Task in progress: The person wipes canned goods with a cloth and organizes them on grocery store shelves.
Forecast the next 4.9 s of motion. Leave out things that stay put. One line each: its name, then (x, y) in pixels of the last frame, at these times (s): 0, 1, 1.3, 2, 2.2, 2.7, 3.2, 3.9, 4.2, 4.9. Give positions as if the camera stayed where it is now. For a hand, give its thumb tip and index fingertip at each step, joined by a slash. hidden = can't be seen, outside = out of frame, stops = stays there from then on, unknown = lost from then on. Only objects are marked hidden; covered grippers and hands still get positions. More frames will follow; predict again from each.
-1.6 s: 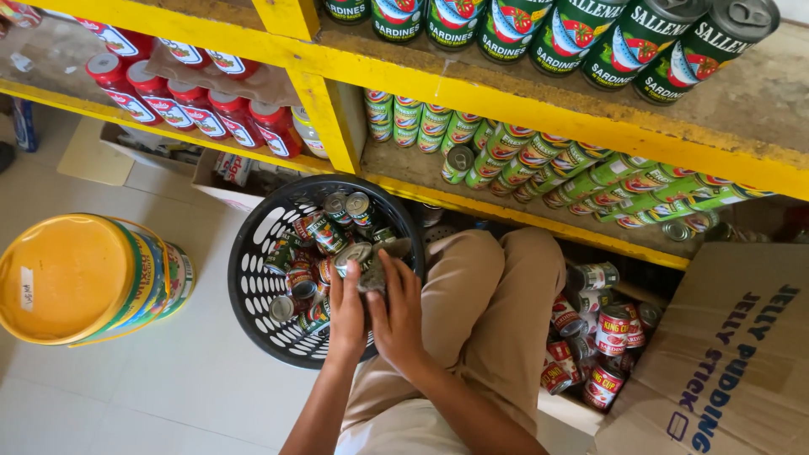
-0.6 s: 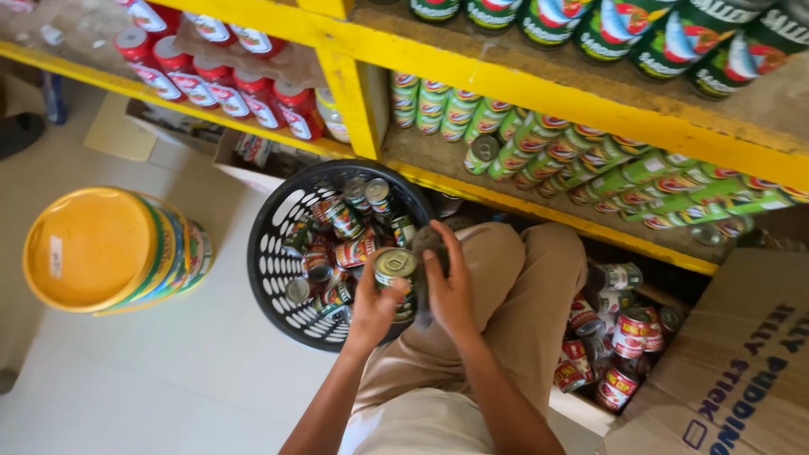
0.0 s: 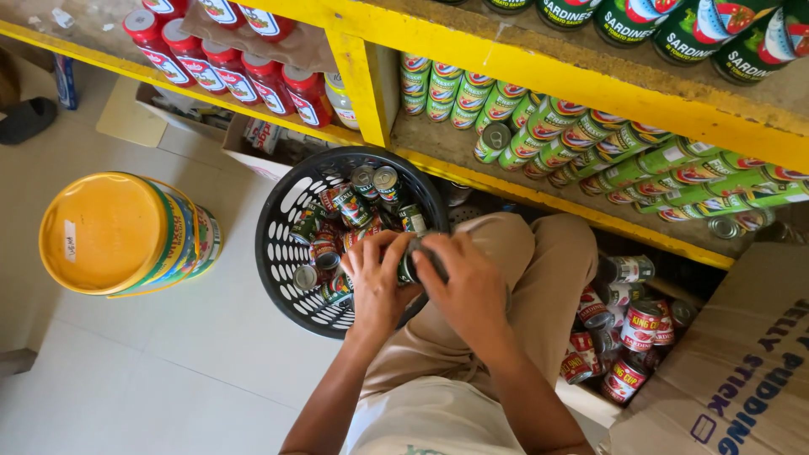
grey cloth: (432, 259) (433, 255) (430, 271) (428, 267) (428, 265) (422, 279) (426, 261) stops
left hand: (421, 289)/(408, 237) (410, 286)/(401, 234) (408, 283)/(397, 234) (413, 283)/(402, 235) (414, 279)/(400, 235) (411, 285)/(402, 237) (414, 284)/(400, 234) (417, 276)/(400, 234) (417, 282)/(402, 236) (406, 277)/(396, 235)
right hand: (420, 254)/(430, 236) (420, 250)/(429, 240) (416, 268)/(422, 256) (411, 267)/(417, 255) (411, 261)/(419, 251) (401, 269)/(405, 252) (412, 250)/(419, 236) (410, 251)/(416, 239) (413, 246)/(421, 234) (413, 252)/(420, 243)

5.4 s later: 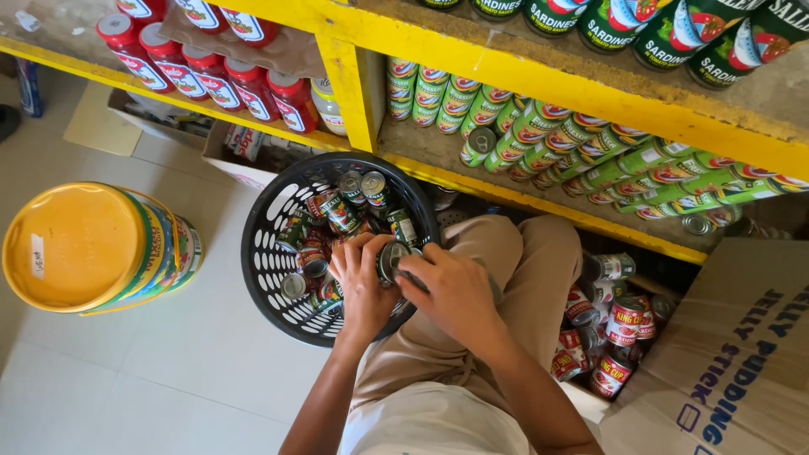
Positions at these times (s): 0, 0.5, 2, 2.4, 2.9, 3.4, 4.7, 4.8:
green sardine can: (391, 263) (386, 265) (382, 250) (376, 251) (398, 260) (385, 242) (409, 261) (413, 257)
grey cloth: (415, 278) (415, 271) (390, 224) (396, 227) (411, 284) (407, 250) (414, 297) (412, 300)
left hand: (398, 279)/(390, 237) (401, 283)/(384, 240) (382, 250)/(374, 233) (359, 241)/(359, 229) (404, 259)/(380, 237) (395, 245)/(370, 220) (409, 265)/(387, 236) (409, 257)/(393, 230)
right hand: (400, 277)/(407, 267) (404, 251)/(411, 240) (415, 231)/(404, 214) (386, 269)/(395, 238) (421, 235)/(394, 242) (419, 239)/(409, 240) (432, 247)/(403, 238) (437, 250)/(409, 244)

